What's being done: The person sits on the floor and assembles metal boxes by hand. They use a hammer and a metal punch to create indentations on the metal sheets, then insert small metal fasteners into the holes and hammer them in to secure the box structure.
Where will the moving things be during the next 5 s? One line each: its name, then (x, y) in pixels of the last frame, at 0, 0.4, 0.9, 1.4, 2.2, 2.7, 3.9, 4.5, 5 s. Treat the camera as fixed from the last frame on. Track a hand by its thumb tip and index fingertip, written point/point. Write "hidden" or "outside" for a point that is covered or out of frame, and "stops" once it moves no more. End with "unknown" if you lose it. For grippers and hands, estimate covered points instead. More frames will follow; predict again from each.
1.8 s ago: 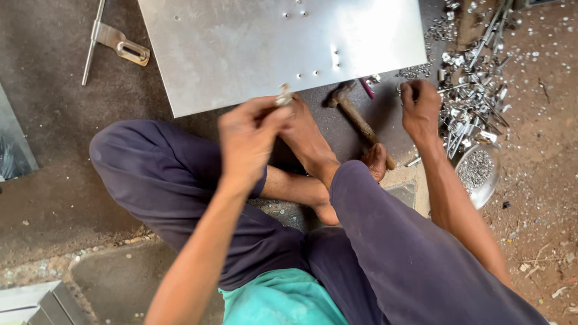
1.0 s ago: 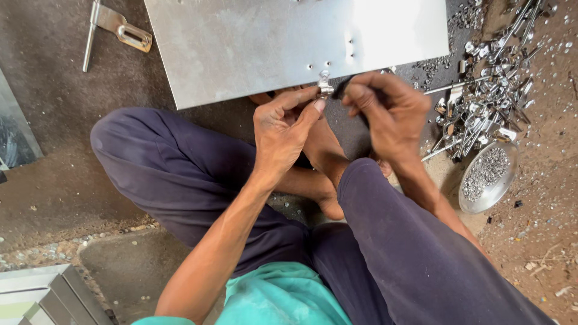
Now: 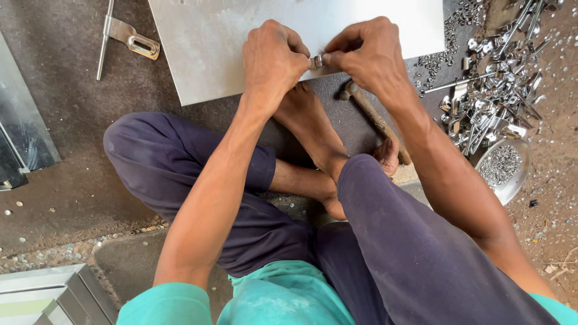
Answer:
shallow sheet-metal box panel: (296, 23) outside outside outside outside outside (257, 5) (271, 17) (277, 3)
wooden-handled hammer: (373, 117) (373, 117) (373, 117) (373, 117) (373, 117) (373, 117) (365, 106) (468, 155) (388, 33)
small shiny metal bracket: (317, 61) (312, 46) hidden hidden hidden hidden hidden hidden hidden
rectangular steel block: hidden hidden hidden hidden (292, 36) hidden (307, 53) stops
left hand: (300, 55)/(303, 53) (244, 90)/(244, 80) (373, 117)/(378, 123) (294, 49)/(303, 52) outside (277, 68)/(282, 68) (270, 52)/(271, 41) (275, 57)/(266, 40) (262, 55)/(258, 44)
right hand: (331, 54)/(332, 43) (312, 83)/(306, 53) (373, 21)/(374, 23) (344, 58)/(324, 58) (293, 18)/outside (361, 47)/(370, 41) (381, 142)/(381, 128) (355, 118)/(357, 129) (370, 84)/(373, 97)

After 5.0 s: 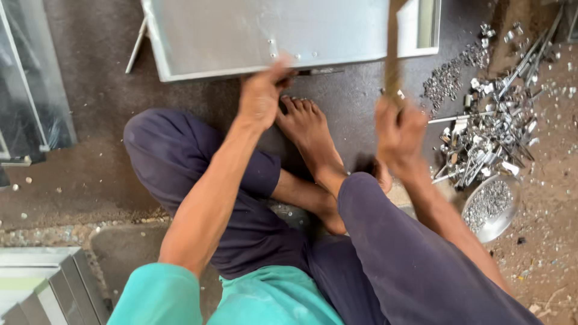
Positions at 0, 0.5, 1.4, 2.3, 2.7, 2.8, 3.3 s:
shallow sheet-metal box panel: (294, 18) (304, 15) (319, 26) (322, 5) stops
wooden-handled hammer: (393, 50) (413, 35) (498, 168) (387, 133) (374, 126) stops
small square metal latch catch: (398, 85) (398, 85) (398, 85) (387, 79) (383, 76) (375, 82) (382, 89)
left hand: (277, 65)/(274, 55) (310, 66)/(298, 55) (295, 60)/(284, 42) (394, 89)/(403, 81) (379, 88)/(385, 72) (372, 89)/(375, 72) (377, 96)/(376, 92)
right hand: (378, 96)/(381, 108) (379, 69)/(399, 71) (376, 127)/(380, 137) (405, 137)/(414, 134) (427, 103)/(429, 101) (430, 99)/(431, 93) (417, 92)/(417, 91)

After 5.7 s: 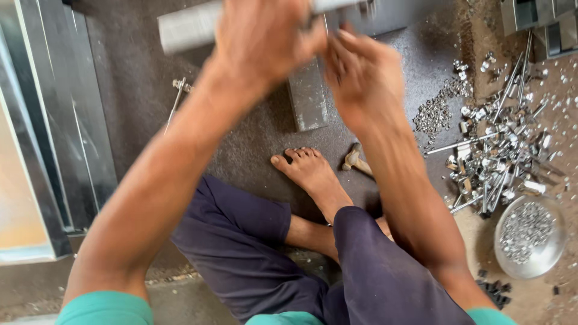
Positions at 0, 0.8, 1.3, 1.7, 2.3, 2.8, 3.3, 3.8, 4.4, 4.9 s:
shallow sheet-metal box panel: (312, 9) (326, 61) (306, 92) (312, 93) (314, 99) (314, 85) (333, 72) (313, 70) (320, 70) (318, 78)
wooden-handled hammer: (361, 163) (361, 163) (361, 163) (378, 182) (352, 129) (344, 142) (374, 168) (374, 168) (364, 158) (347, 124)
left hand: (316, 42)/(300, 30) (292, 83)/(296, 84) (300, 140)/(294, 130) (293, 138)/(287, 123) (293, 139)/(286, 125) (292, 135)/(283, 120) (284, 84)/(294, 83) (275, 96)/(273, 102) (243, 79)/(232, 88) (260, 99)/(239, 99)
right hand: (350, 32)/(341, 25) (329, 80)/(330, 82) (362, 141)/(371, 136) (392, 196)/(395, 190) (360, 174)/(370, 174) (379, 180)/(390, 182) (327, 131)/(340, 111) (299, 129)/(301, 111) (383, 175)/(393, 161) (363, 166)/(363, 170)

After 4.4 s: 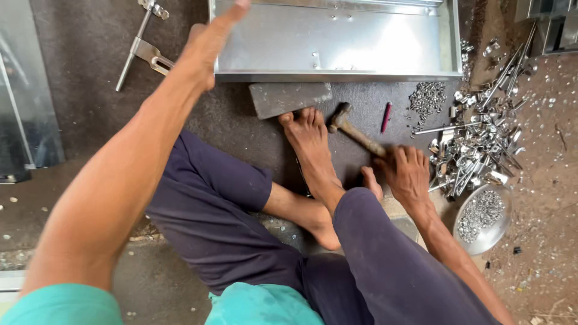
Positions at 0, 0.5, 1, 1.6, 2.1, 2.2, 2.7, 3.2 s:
shallow sheet-metal box panel: (336, 25) (334, 36) (331, 39) outside outside outside (314, 65) (314, 65)
wooden-handled hammer: (361, 136) (358, 99) (343, 105) (370, 125) hidden hidden hidden hidden
shiny metal bolt guide bracket: (154, 8) (154, 8) (154, 8) (154, 8) (166, 14) (168, 15) (175, 18) outside
left hand: (241, 17)/(221, 26) (260, 49)/(231, 44) (256, 49)/(232, 38) (279, 58)/(255, 27) outside outside (175, 29)/(168, 15) (167, 4)/outside
right hand: (379, 157)/(392, 144) (370, 149)/(365, 152) (353, 145)/(356, 153) (380, 157)/(388, 162) (395, 94)/(382, 75) (420, 78)/(399, 98) (427, 100)/(430, 91) (436, 91)/(438, 90)

